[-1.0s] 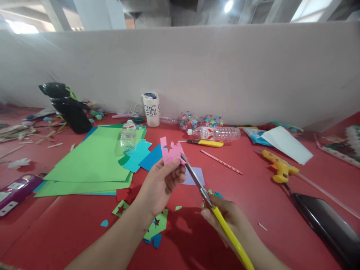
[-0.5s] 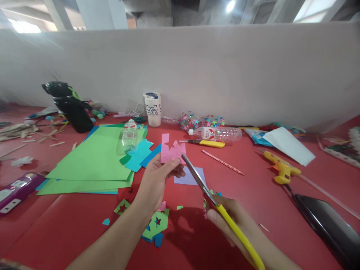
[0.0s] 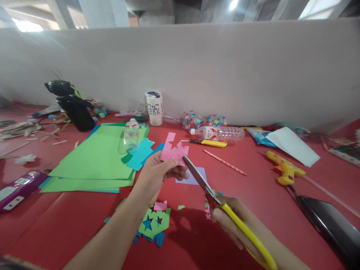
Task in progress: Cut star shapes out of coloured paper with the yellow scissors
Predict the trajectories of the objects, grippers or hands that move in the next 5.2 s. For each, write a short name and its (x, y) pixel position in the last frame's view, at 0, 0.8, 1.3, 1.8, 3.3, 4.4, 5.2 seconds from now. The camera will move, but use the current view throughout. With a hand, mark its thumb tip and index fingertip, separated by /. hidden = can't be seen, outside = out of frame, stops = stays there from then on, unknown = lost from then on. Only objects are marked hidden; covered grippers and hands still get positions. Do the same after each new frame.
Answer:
pink paper sheet with star cutouts: (174, 150) (172, 150) (174, 151) (176, 153) (177, 146) (179, 147) (183, 146)
left hand: (181, 160)/(182, 164) (180, 156)/(179, 158) (182, 158)/(181, 159) (184, 160)/(184, 161) (181, 155)/(178, 161) (178, 156)/(175, 162) (177, 154)/(175, 156)
right hand: (211, 207)/(217, 222) (203, 209)/(213, 220) (211, 204)/(220, 222) (211, 206)/(219, 223) (207, 205)/(222, 223) (205, 206)/(219, 223) (207, 206)/(224, 221)

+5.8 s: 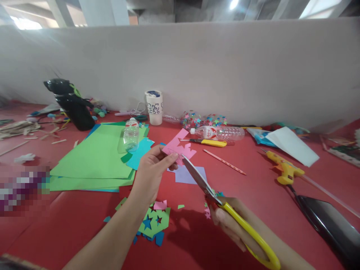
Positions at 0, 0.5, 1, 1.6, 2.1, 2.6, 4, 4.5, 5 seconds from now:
pink paper sheet with star cutouts: (179, 148) (179, 151) (179, 151) (180, 151) (179, 149) (181, 146) (187, 152) stops
left hand: (178, 154)/(176, 156) (182, 157)/(180, 158) (182, 157)/(179, 158) (183, 158)/(180, 160) (181, 155)/(177, 158) (179, 155)/(177, 160) (180, 157)/(182, 162) (180, 157)/(181, 162) (180, 156)/(179, 161)
right hand: (216, 206)/(223, 222) (209, 203)/(214, 223) (204, 203)/(216, 223) (206, 204)/(214, 222) (206, 203)/(218, 220) (208, 204)/(215, 221) (213, 206)/(222, 224) (209, 205)/(224, 224) (207, 207)/(221, 222)

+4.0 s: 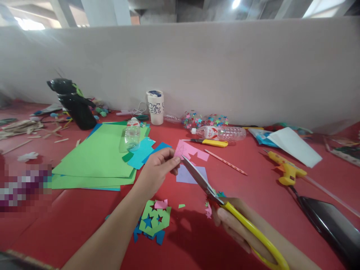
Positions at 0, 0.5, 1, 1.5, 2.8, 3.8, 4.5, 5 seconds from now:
left hand: (181, 157)/(183, 162) (181, 156)/(182, 162) (181, 156)/(180, 160) (179, 158)/(178, 162) (176, 155)/(174, 159) (184, 159)/(181, 163) stops
right hand: (214, 205)/(223, 224) (210, 205)/(224, 223) (208, 206)/(222, 222) (211, 207)/(222, 225) (207, 207)/(223, 222) (216, 206)/(218, 224) (207, 203)/(217, 223) (207, 203)/(222, 221)

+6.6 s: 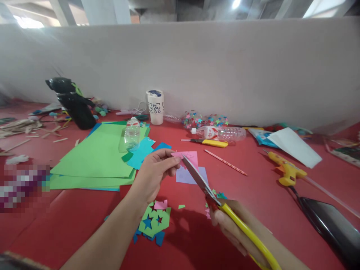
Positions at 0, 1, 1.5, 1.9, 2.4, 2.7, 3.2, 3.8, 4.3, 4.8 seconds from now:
right hand: (215, 209)/(217, 225) (209, 206)/(222, 223) (217, 210)/(216, 227) (214, 208)/(218, 226) (212, 207)/(223, 229) (212, 209)/(221, 227) (217, 209)/(220, 227) (215, 210)/(224, 227) (215, 207)/(227, 228) (209, 207)/(227, 225)

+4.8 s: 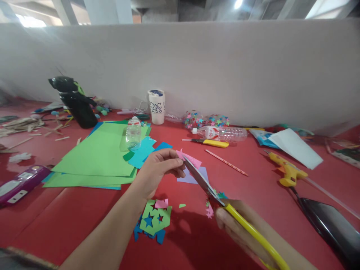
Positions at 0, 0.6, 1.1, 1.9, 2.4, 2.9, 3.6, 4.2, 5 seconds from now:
pink paper sheet with star cutouts: (190, 160) (189, 161) (188, 161) (190, 159) (195, 160) (197, 159) (197, 159) (193, 159) (197, 160)
right hand: (210, 207)/(227, 224) (216, 209)/(231, 222) (214, 207)/(230, 222) (208, 206)/(226, 223) (217, 207)/(215, 226) (212, 206)/(215, 227) (207, 208)/(221, 224) (208, 203)/(221, 221) (207, 205)/(218, 222)

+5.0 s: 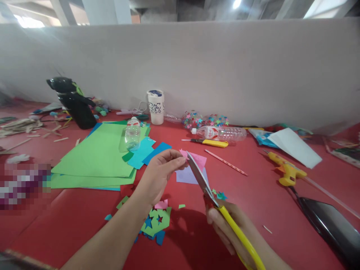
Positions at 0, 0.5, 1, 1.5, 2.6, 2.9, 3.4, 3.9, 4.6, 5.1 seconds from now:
yellow-handled scissors: (218, 207) (217, 209) (227, 203) (228, 195) (220, 204) stops
pink paper sheet with star cutouts: (196, 160) (197, 163) (192, 164) (181, 189) stops
small pink paper star: hidden hidden hidden (189, 173) (185, 156) (187, 157) stops
left hand: (186, 158)/(185, 161) (188, 160)/(185, 164) (185, 162)/(181, 164) (192, 172)/(187, 175) (183, 158)/(181, 163) (183, 160)/(183, 163) stops
right hand: (206, 205)/(218, 223) (209, 205)/(205, 224) (213, 201)/(215, 224) (210, 195)/(223, 216) (208, 213)/(216, 218) (215, 216)/(217, 225) (211, 210)/(219, 226) (215, 207)/(224, 225) (213, 208)/(229, 228) (211, 207)/(222, 225)

